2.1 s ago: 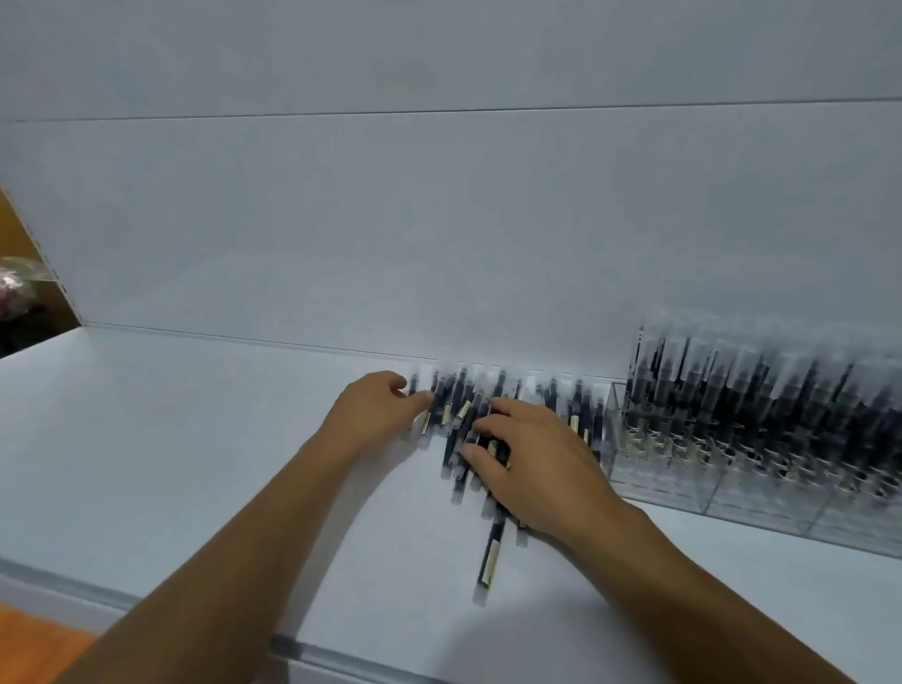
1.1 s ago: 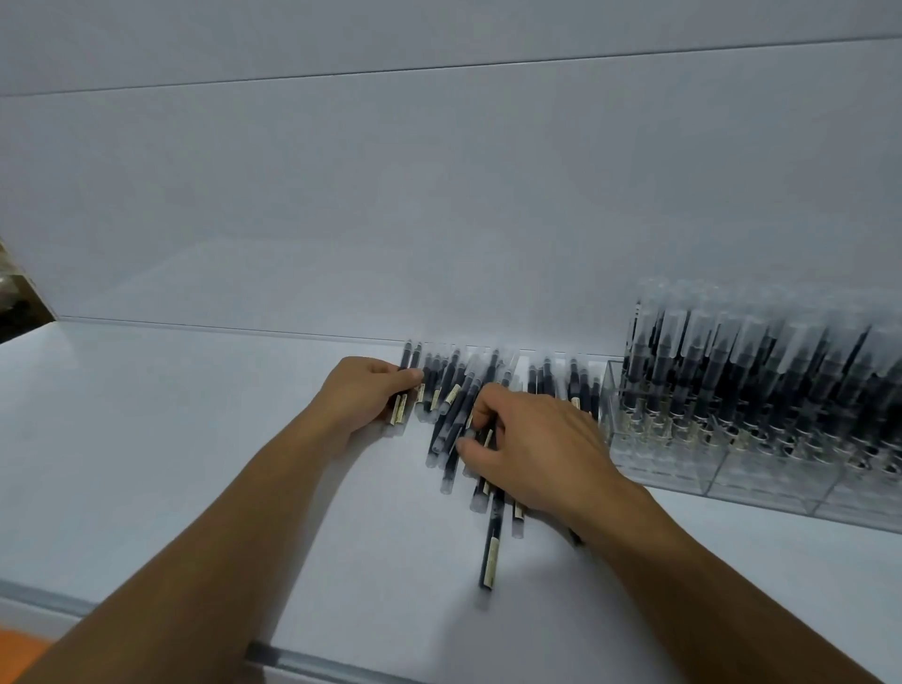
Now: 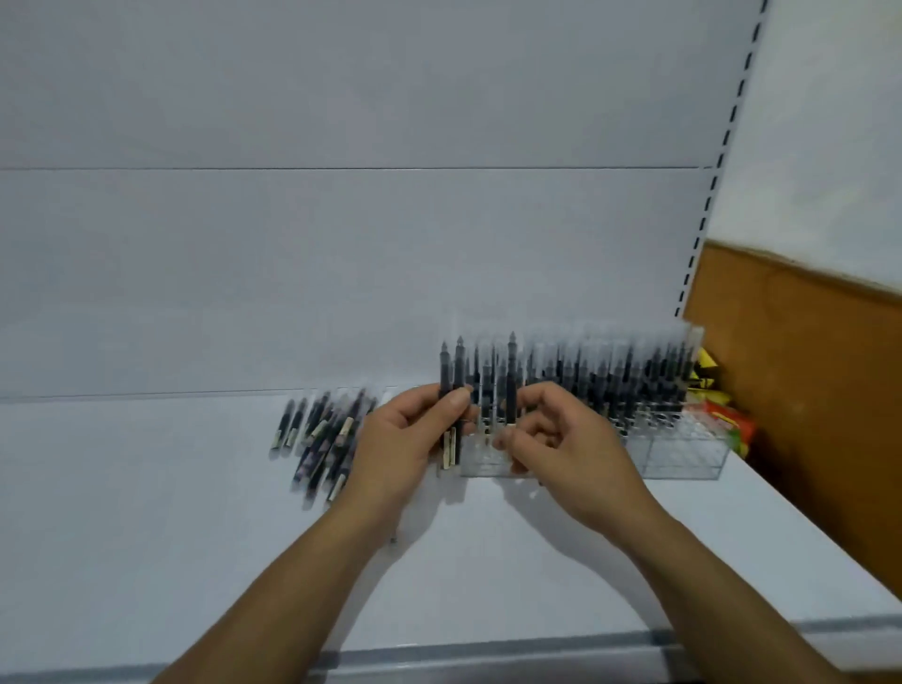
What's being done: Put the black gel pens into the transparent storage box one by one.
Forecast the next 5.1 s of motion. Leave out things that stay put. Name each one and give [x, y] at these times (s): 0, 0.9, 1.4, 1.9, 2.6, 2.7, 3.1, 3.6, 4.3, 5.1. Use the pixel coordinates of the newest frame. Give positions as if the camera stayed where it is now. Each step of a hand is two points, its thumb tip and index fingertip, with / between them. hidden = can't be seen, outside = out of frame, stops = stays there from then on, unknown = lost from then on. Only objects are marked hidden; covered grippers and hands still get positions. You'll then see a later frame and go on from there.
black gel pen: [510, 385] [677, 357] [652, 388] [654, 389] hidden hidden hidden hidden hidden hidden
black gel pen: [458, 398] [617, 426] [617, 428] [616, 428] [622, 431] [620, 430] [706, 361] [700, 359] [663, 389] hidden
black gel pen: [445, 401] [604, 427] [605, 429] [605, 429] [611, 432] [609, 431] [608, 425] [610, 424] [610, 425] [661, 401]
left hand: [463, 393]/[474, 392] [627, 435]/[633, 430] [627, 436]/[634, 433] [627, 437]/[633, 434] [633, 442]/[640, 432] [631, 441]/[639, 430] [631, 437]/[635, 427] [631, 437]/[639, 428] [629, 437]/[636, 430] [639, 442]/[626, 411]
right hand: [497, 428]/[508, 405] [663, 367]/[668, 369] [639, 395]/[653, 399] [640, 397]/[660, 412] [634, 413]/[620, 406] [631, 414]/[620, 408] [713, 347]/[710, 349] [698, 345]/[704, 349] [654, 396]/[663, 391] [659, 391]/[653, 403]

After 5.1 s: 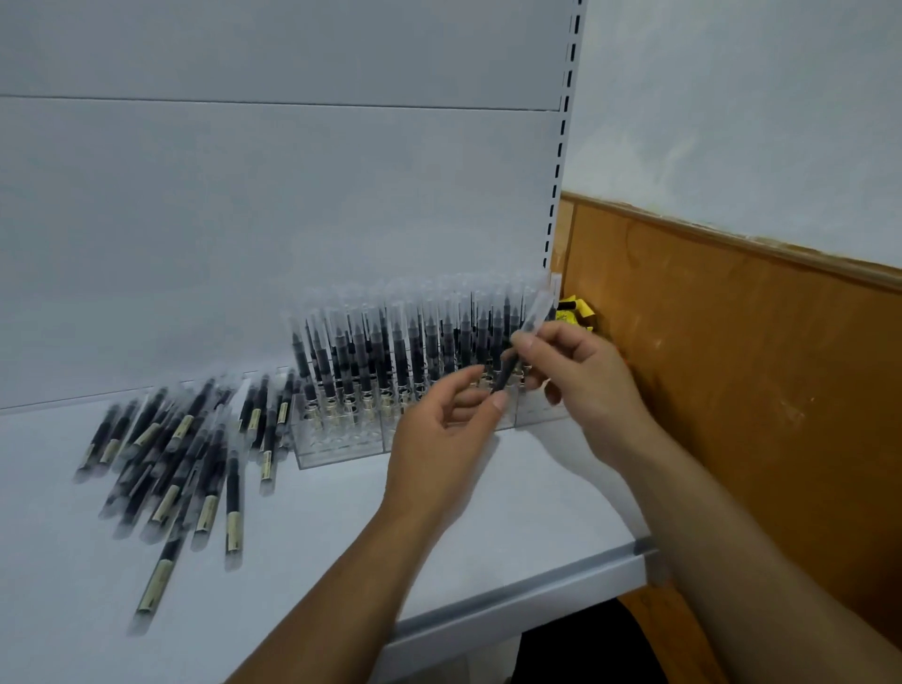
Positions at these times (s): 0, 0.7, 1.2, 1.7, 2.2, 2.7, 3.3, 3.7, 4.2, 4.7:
black gel pen: [519, 350] [539, 341] [537, 341] hidden hidden hidden hidden hidden hidden hidden
black gel pen: [234, 499] [234, 499] [234, 499] [234, 499] [239, 509] [244, 519] [245, 500] [248, 491] [238, 489] [324, 456]
black gel pen: hidden hidden hidden hidden hidden hidden hidden [148, 466] [160, 514] [219, 426]
black gel pen: [165, 561] [165, 561] [165, 561] [165, 561] [165, 561] [165, 561] [165, 561] [165, 561] [187, 516] [211, 467]
left hand: [501, 394]/[488, 364] [487, 418]/[485, 377] [488, 415]/[485, 373] [405, 401]/[414, 365] [147, 472]/[159, 432] [165, 480]/[160, 468] [169, 481]/[167, 488] [185, 490]/[123, 506] [142, 529]/[124, 559] [217, 451]/[230, 472]
right hand: [516, 340]/[512, 352] [536, 320]/[548, 328] [531, 333]/[549, 335] [500, 356]/[526, 372] [184, 494]/[208, 504] [224, 498]/[212, 498] [227, 490]/[224, 479] [233, 475]/[231, 467] [211, 481]/[224, 462] [309, 454]/[303, 436]

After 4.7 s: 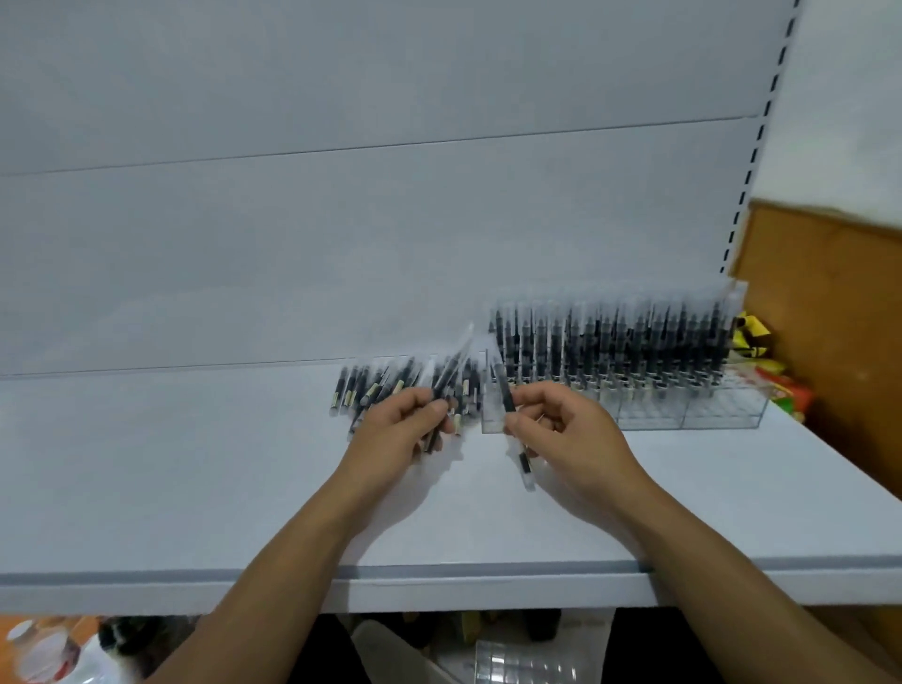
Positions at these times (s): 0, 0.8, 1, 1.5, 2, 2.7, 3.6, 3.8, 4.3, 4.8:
black gel pen: [513, 420] [808, 302] [782, 305] [733, 341] [735, 345] hidden hidden hidden hidden hidden
black gel pen: [445, 384] [674, 369] [671, 365] [667, 365] [668, 366] [554, 338] [494, 360] stops
black gel pen: [440, 412] [652, 372] [647, 368] [646, 367] [644, 366] [508, 366] [465, 360] [473, 361] [532, 325] [510, 356]
left hand: [442, 402]/[451, 418] [664, 394]/[671, 394] [660, 391]/[667, 390] [659, 389]/[666, 389] [659, 388]/[670, 388] [505, 376]/[519, 385] [463, 376]/[485, 377] [471, 380]/[490, 378] [494, 394]/[494, 368] [505, 411]/[498, 374]
right hand: [505, 416]/[503, 400] [784, 313]/[795, 310] [757, 314]/[768, 313] [722, 355]/[739, 359] [728, 353]/[746, 363] [557, 330]/[562, 339] [489, 358]/[500, 362] [494, 356]/[503, 360] [541, 303]/[544, 313] [506, 341]/[521, 346]

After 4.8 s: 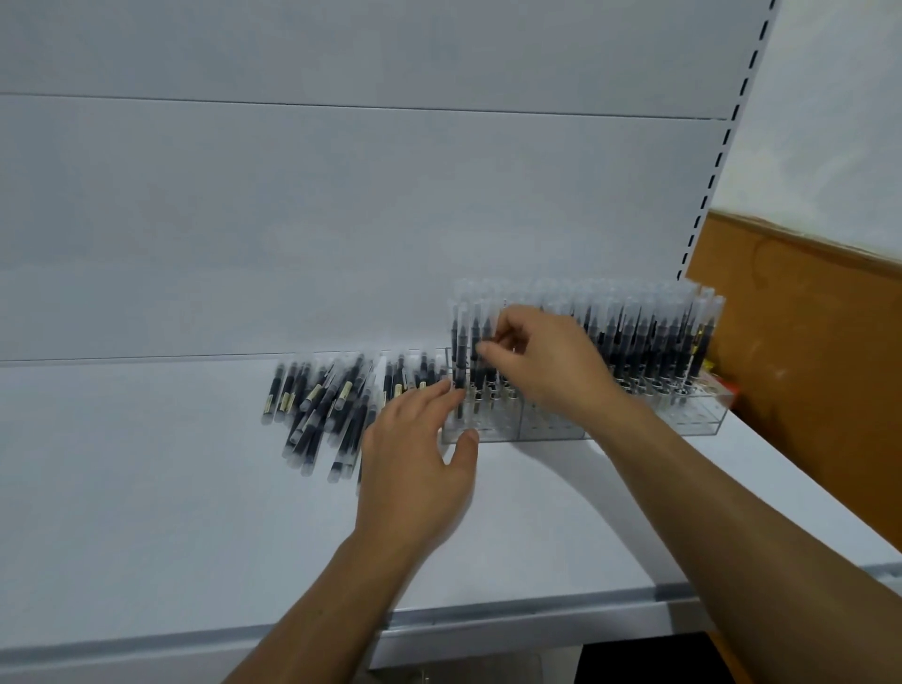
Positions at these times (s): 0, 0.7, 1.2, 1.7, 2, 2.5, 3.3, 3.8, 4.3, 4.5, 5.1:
pile of black gel pens: [331, 406] [331, 406] [342, 408] [339, 414] [338, 414] [257, 438] [276, 426] stops
black gel pen: hidden hidden hidden hidden hidden hidden [329, 404] [320, 396] [326, 383] [322, 379] [337, 351]
left hand: [472, 422]/[464, 379] [414, 392]/[404, 350] [321, 378]/[323, 373] [322, 391]/[326, 383] [320, 387]/[328, 378] [246, 413]/[239, 438] [289, 419]/[252, 442] [300, 425]/[254, 439] [310, 424]/[269, 439] [308, 425]/[273, 438] [299, 406]/[285, 431]
right hand: [474, 342]/[491, 348] [460, 348]/[471, 371] [340, 366]/[369, 349] [341, 372]/[368, 360] [349, 367]/[377, 365] [277, 403]/[285, 413] [326, 422]/[341, 427] [344, 402]/[339, 426] [357, 392]/[342, 422] [344, 394]/[334, 406] [344, 388]/[341, 381]

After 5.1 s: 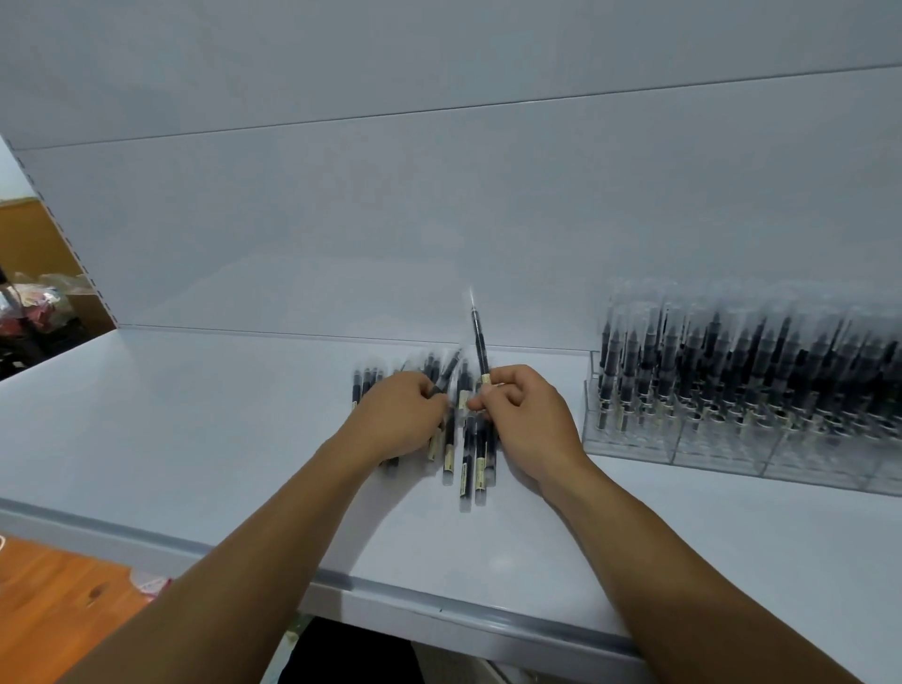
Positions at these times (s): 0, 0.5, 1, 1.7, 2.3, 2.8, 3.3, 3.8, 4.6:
black gel pen: [481, 346] [516, 329] [709, 311] [656, 369] hidden hidden hidden hidden hidden
black gel pen: hidden [486, 384] [620, 414] [624, 414] [645, 421] [720, 329] [681, 370] hidden hidden
black gel pen: hidden [471, 354] [604, 378] [607, 383] [635, 386] [626, 381] [633, 384] [659, 393] [736, 347]
left hand: [443, 394]/[429, 415] [482, 365]/[499, 357] [616, 393]/[634, 383] [620, 402]/[633, 388] [651, 419]/[665, 399] [630, 413]/[642, 397] [632, 415]/[647, 401] [649, 426]/[674, 414] [654, 450]/[664, 403]
right hand: [484, 382]/[483, 375] [506, 376]/[514, 370] [687, 336]/[700, 340] [644, 363]/[658, 380] [643, 390]/[642, 398] [728, 295]/[728, 305] [673, 346]/[686, 360] [678, 392]/[667, 388] [734, 323]/[741, 340]

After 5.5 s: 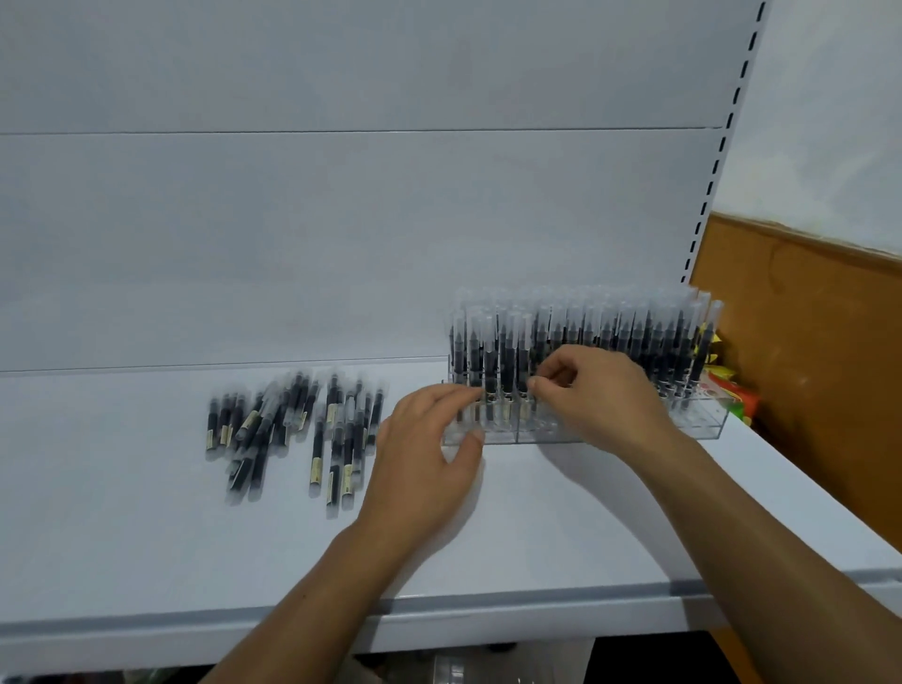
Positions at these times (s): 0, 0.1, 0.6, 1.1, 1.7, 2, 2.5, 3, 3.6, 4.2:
black gel pen: hidden hidden hidden [332, 449] [342, 448] [338, 438] [365, 401] [367, 397] [388, 378] [598, 304]
pair of black gel pens: hidden hidden hidden hidden [310, 450] [308, 437] [331, 423] [334, 417] [330, 404] [506, 391]
left hand: [479, 422]/[484, 381] [446, 413]/[454, 376] [270, 442]/[275, 420] [302, 439]/[297, 417] [325, 451]/[305, 437] [308, 441]/[306, 435] [358, 437]/[332, 434] [350, 442]/[330, 436] [351, 395]/[348, 401] [521, 403]/[518, 397]
right hand: [525, 372]/[532, 372] [512, 380]/[514, 387] [325, 438]/[346, 432] [321, 444]/[333, 422] [347, 432]/[352, 407] [331, 443]/[339, 414] [362, 409]/[361, 401] [362, 404]/[363, 397] [383, 400]/[381, 395] [580, 320]/[589, 313]

